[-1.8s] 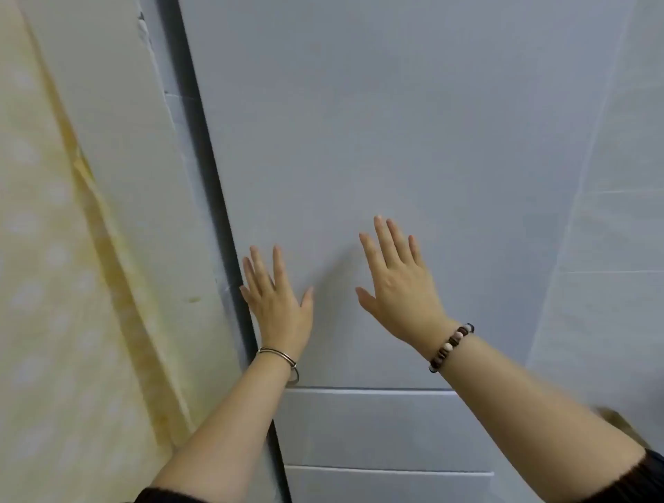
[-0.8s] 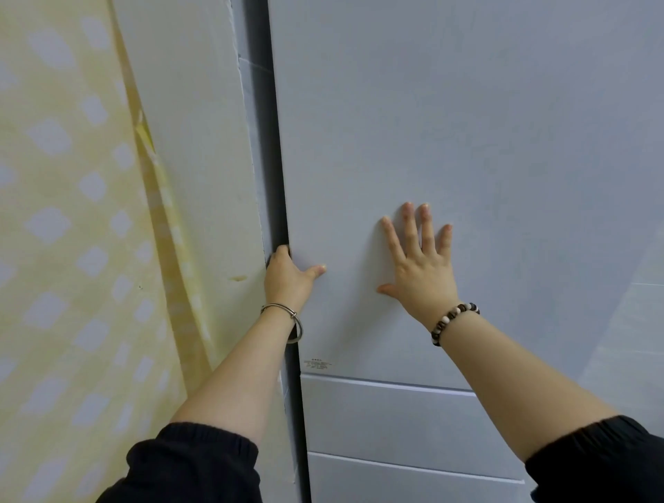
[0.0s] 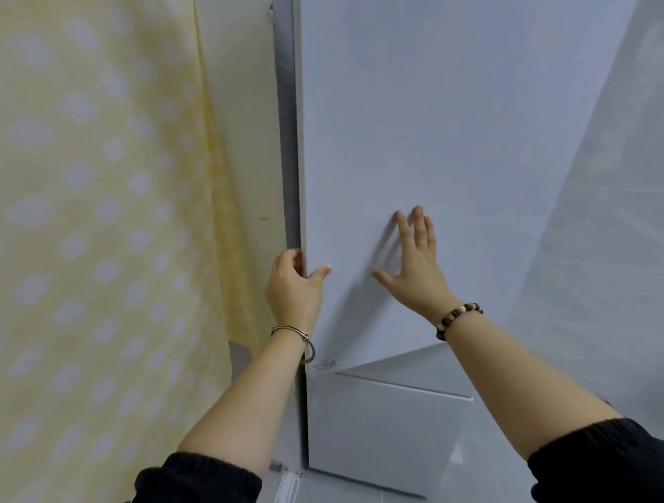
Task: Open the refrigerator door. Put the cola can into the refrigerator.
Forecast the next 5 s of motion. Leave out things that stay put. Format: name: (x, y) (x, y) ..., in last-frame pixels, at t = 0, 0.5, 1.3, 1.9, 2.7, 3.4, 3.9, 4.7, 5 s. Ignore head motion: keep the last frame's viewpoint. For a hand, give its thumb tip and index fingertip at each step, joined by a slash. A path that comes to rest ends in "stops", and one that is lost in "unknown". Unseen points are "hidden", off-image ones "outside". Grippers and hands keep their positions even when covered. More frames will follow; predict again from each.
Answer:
white refrigerator door: (436, 171) (517, 213) outside outside outside outside stops
left hand: (327, 266)/(303, 255) (385, 374)/(391, 348) (566, 377)/(558, 305) outside outside outside unknown
right hand: (374, 268)/(402, 210) (444, 322)/(473, 280) outside outside outside outside unknown

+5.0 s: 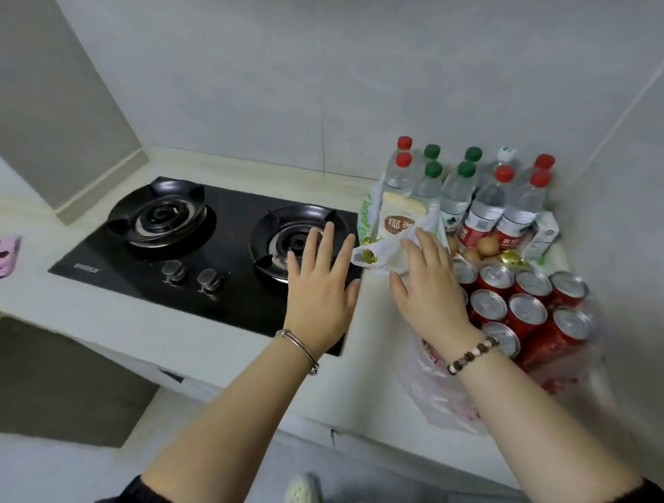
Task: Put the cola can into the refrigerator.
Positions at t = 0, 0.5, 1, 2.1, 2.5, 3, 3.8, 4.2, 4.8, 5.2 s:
red cola can: (454, 342) (454, 342) (453, 342) (457, 338) (422, 318) (216, 406) hidden hidden hidden hidden
red cola can: (498, 344) (496, 346) (493, 347) (499, 348) (469, 311) (279, 346) hidden hidden hidden hidden
left hand: (357, 279)/(346, 242) (398, 272)/(398, 240) (458, 365)/(451, 319) (472, 369)/(454, 323) (436, 340)/(418, 296) (248, 408)/(205, 363) unknown
right hand: (396, 274)/(405, 244) (439, 264)/(455, 234) (493, 339)/(516, 310) (475, 364)/(502, 334) (452, 332)/(478, 286) (263, 388)/(266, 337) unknown

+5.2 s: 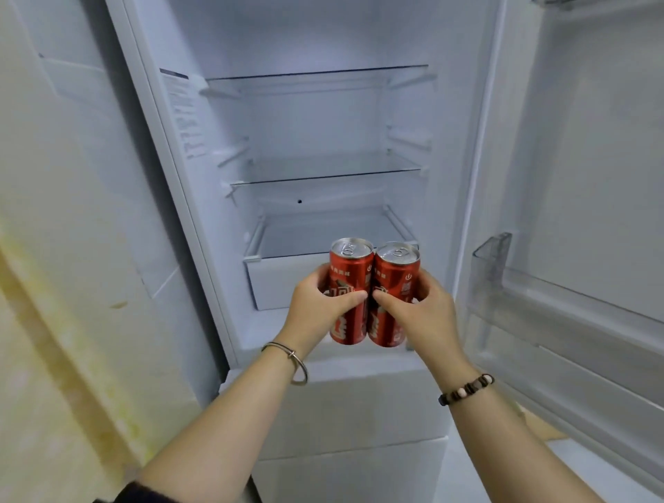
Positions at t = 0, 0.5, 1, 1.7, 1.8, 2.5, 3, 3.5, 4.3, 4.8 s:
red cola can: (350, 290) (318, 228) (288, 218) (286, 214) (283, 211) (273, 199) stops
red cola can: (392, 295) (347, 230) (323, 216) (315, 211) (313, 209) (300, 200) (296, 196) stops
left hand: (365, 293)/(353, 270) (329, 230)/(318, 215) (301, 215)/(290, 205) (298, 228)/(285, 215) (295, 225)/(282, 214) (284, 212)/(271, 208) (283, 215)/(273, 213) (277, 212)/(270, 212) (276, 210)/(268, 211) (305, 212)/(298, 205)
right hand: (373, 292)/(390, 266) (334, 231)/(345, 215) (312, 216)/(324, 203) (308, 226)/(320, 211) (305, 225)/(318, 210) (294, 216)/(306, 204) (289, 211)/(301, 201) (290, 210)/(302, 201) (290, 212)/(297, 212) (325, 221)/(335, 212)

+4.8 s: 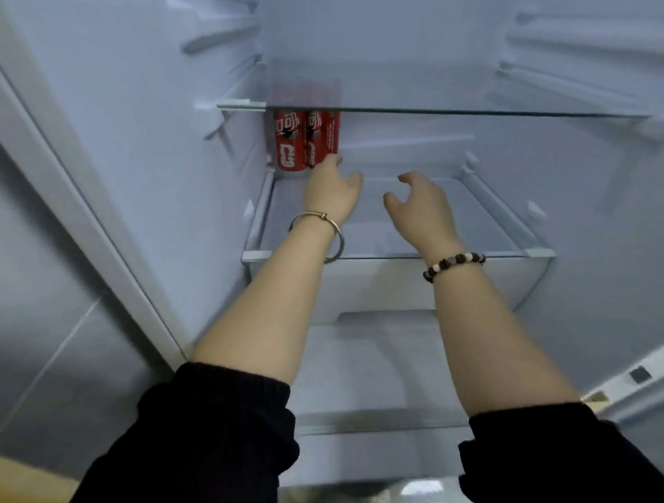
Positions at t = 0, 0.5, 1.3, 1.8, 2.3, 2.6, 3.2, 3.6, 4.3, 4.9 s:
left hand: (354, 168)/(339, 152) (492, 335)/(487, 292) unknown
right hand: (388, 189)/(402, 172) (520, 358)/(539, 326) unknown

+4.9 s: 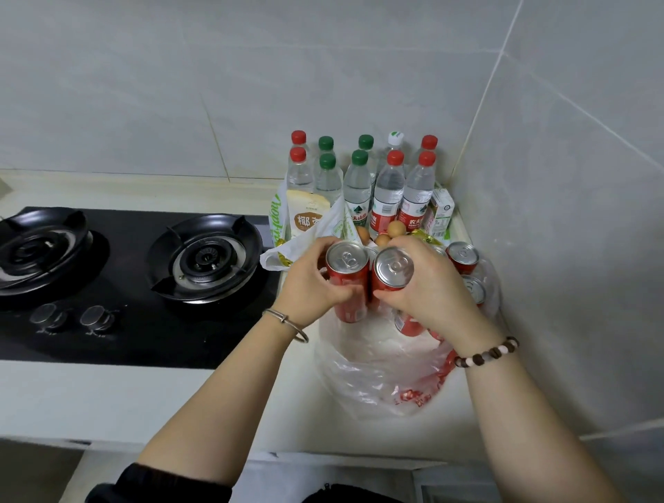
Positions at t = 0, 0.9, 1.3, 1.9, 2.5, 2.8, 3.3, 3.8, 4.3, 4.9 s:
red cola can: (348, 279) outside hidden hidden hidden hidden hidden hidden hidden hidden
red cola can: (391, 280) outside hidden hidden hidden hidden hidden hidden hidden hidden
left hand: (357, 289)/(345, 247) outside unknown
right hand: (371, 295)/(383, 247) outside unknown

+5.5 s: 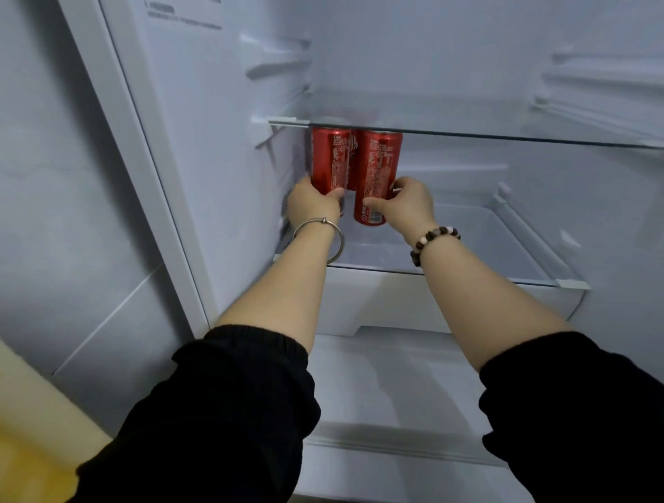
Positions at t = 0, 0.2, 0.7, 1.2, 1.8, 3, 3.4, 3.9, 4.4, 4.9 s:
red cola can: (330, 169) (328, 164) (327, 154) (325, 155) (326, 152) (345, 197) hidden hidden hidden hidden
red cola can: (377, 176) (369, 171) (360, 158) (357, 157) (358, 154) (381, 200) hidden hidden hidden hidden
left hand: (340, 187)/(325, 180) (339, 181)/(323, 177) (336, 175)/(320, 172) (328, 187)/(317, 181) (326, 179)/(314, 183) outside/(547, 440) outside unknown
right hand: (362, 196)/(378, 187) (356, 191)/(369, 184) (349, 183)/(363, 176) (348, 182)/(360, 175) (348, 189)/(363, 183) outside outside unknown

